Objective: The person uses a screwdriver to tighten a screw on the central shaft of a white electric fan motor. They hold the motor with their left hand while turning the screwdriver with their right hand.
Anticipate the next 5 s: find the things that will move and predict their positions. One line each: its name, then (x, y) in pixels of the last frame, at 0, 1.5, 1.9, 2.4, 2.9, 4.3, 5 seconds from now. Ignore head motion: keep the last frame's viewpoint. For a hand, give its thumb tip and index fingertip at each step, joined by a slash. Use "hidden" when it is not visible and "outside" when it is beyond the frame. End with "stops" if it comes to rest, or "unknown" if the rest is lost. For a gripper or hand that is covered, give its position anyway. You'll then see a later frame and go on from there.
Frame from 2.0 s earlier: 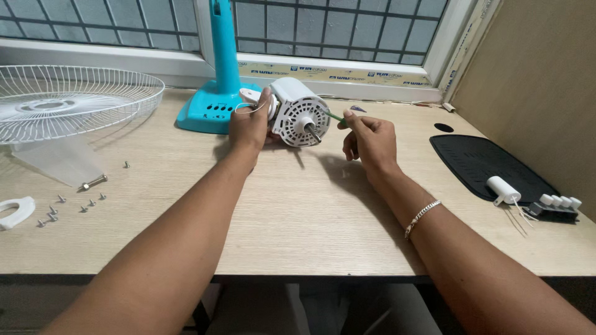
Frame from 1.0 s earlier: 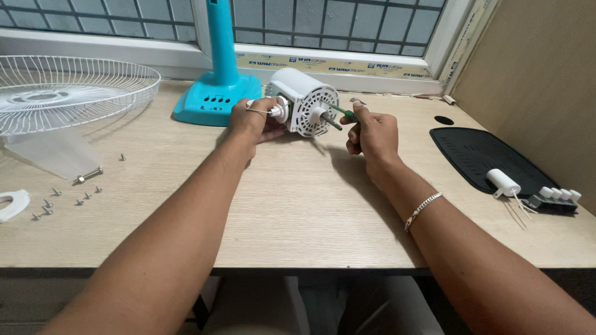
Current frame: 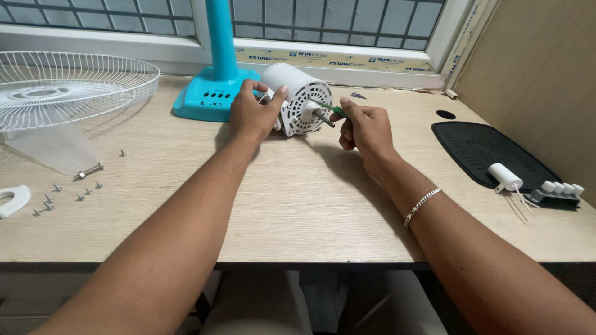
green-handled screwdriver: (338, 112) (342, 108) (341, 107) (354, 109) stops
left hand: (284, 92)/(263, 93) (311, 106)/(259, 84) (313, 120)/(261, 83) (310, 118)/(280, 93) (309, 118)/(281, 93) (308, 118)/(284, 94) (308, 118)/(277, 91)
right hand: (345, 99)/(333, 121) (341, 96)/(340, 116) (338, 95)/(340, 111) (337, 99)/(340, 106) (336, 103)/(340, 100) (331, 107)/(335, 101) (334, 107)/(339, 105)

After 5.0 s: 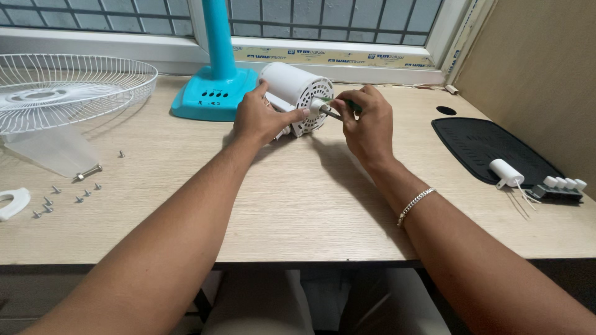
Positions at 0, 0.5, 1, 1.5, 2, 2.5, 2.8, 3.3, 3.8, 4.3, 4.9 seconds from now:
white fan motor: (297, 98) (298, 97) (300, 97) (304, 96) (298, 104) (301, 106) (301, 108) (303, 107) (315, 97) (319, 92) (315, 96)
green-handled screwdriver: (349, 104) (354, 106) (356, 92) (336, 112) (337, 120) (345, 122) (347, 126) (346, 123) (361, 111) (370, 78) (375, 81)
left hand: (308, 116)/(276, 89) (310, 116)/(272, 85) (308, 115)/(276, 90) (310, 119)/(269, 77) (302, 119)/(273, 66) (306, 116)/(276, 67) (303, 118)/(275, 70) (309, 118)/(277, 70) (322, 107)/(290, 60) (327, 99)/(292, 53) (322, 105)/(284, 55)
right hand: (333, 104)/(339, 102) (337, 100)/(342, 103) (353, 93)/(341, 101) (323, 114)/(327, 133) (316, 120)/(325, 145) (323, 126)/(321, 140) (324, 143)/(324, 146) (332, 138)/(337, 138) (371, 77)/(352, 118) (364, 73)/(357, 100) (361, 73)/(370, 72)

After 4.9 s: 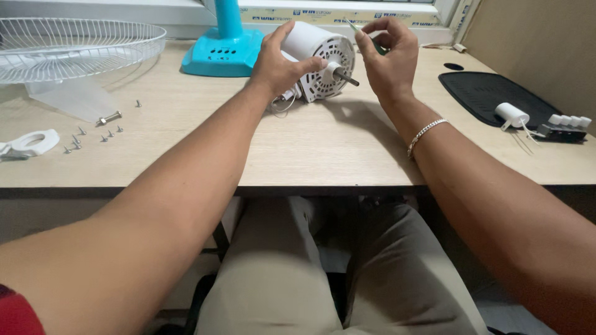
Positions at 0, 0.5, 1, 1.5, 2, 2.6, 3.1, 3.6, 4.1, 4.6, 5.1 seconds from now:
white fan motor: (318, 60) (319, 71) (314, 85) (316, 94) (313, 95) (312, 92) (313, 95) (310, 99) (311, 94) stops
green-handled screwdriver: (371, 41) (372, 53) (373, 71) (383, 88) (368, 91) (368, 88) (365, 103) (366, 100) (374, 96) (378, 98) (372, 102)
left hand: (324, 66)/(290, 23) (326, 77)/(290, 34) (312, 98)/(285, 48) (320, 112)/(287, 60) (319, 113)/(286, 60) (316, 111)/(282, 57) (316, 115)/(284, 63) (315, 118)/(281, 67) (315, 115)/(279, 58) stops
right hand: (358, 34)/(365, 33) (364, 45)/(372, 44) (360, 74)/(363, 71) (364, 79)/(363, 88) (346, 86)/(354, 89) (346, 85)/(353, 84) (346, 105)/(346, 99) (343, 102)/(363, 93) (352, 86)/(363, 96) (353, 95)/(368, 95) (350, 102)/(361, 101)

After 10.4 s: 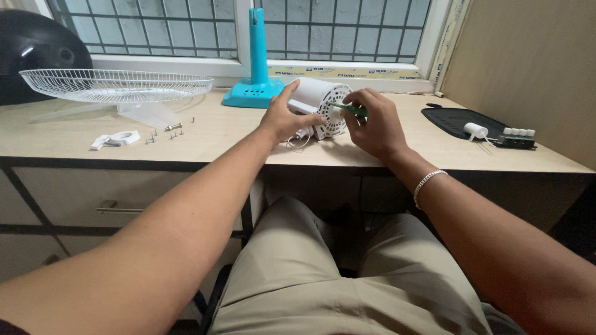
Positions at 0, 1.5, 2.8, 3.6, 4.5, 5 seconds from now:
white fan motor: (321, 107) (323, 108) (333, 113) stops
green-handled screwdriver: (353, 110) (387, 110) (387, 114) (373, 115) (372, 117) (372, 112)
left hand: (323, 124)/(297, 82) (328, 125)/(294, 83) (335, 131)/(309, 87) stops
right hand: (343, 113)/(346, 104) (379, 104)/(377, 105) (373, 107)/(377, 111) (363, 113)/(373, 102) (357, 114)/(379, 86) (363, 112)/(381, 86)

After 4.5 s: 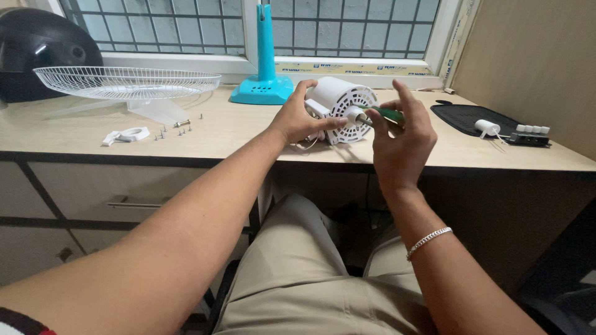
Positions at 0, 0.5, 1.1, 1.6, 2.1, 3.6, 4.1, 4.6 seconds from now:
green-handled screwdriver: (384, 113) (384, 107) (383, 100) (375, 103) (383, 100) (370, 92) (374, 94) (398, 84)
left hand: (344, 126)/(317, 84) (344, 127)/(317, 82) (343, 126)/(316, 82) (344, 128)/(315, 83) (343, 127)/(316, 83) (344, 129)/(315, 83) (344, 127)/(318, 83) (338, 114)/(317, 93)
right hand: (368, 109)/(392, 80) (374, 107)/(394, 80) (371, 103)/(384, 79) (376, 100)/(377, 85) (378, 102)/(382, 82) (355, 108)/(360, 106) (355, 103)/(363, 108) (368, 87)/(372, 91)

